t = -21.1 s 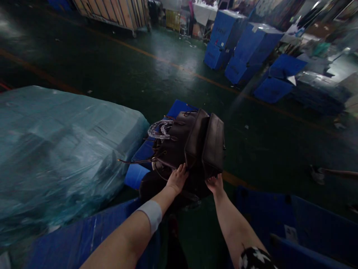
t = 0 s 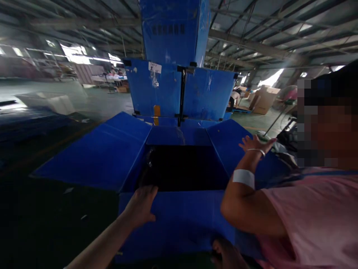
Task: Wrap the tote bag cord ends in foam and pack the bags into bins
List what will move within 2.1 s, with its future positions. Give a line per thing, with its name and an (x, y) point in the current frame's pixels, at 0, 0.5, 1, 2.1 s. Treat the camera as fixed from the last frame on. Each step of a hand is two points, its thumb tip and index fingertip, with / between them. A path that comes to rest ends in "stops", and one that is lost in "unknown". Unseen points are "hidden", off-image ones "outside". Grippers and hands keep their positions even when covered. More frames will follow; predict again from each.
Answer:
blue corrugated plastic bin with flaps: (179, 183) (174, 176) (174, 174) (178, 175)
left hand: (152, 218)/(158, 191) (149, 207)/(155, 196) (150, 207)/(154, 200) (160, 210)/(158, 196)
right hand: (216, 260)/(213, 254) (204, 210)/(203, 212) (169, 176)/(169, 175) (180, 168)/(176, 172)

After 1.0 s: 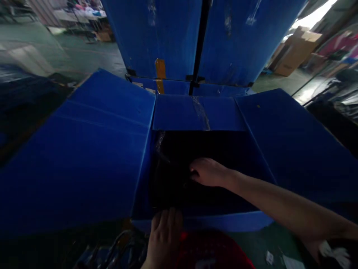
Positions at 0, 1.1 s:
left hand: (176, 224)/(180, 213) (191, 229)/(185, 210)
right hand: (194, 178)/(192, 174) (207, 165)/(201, 168)

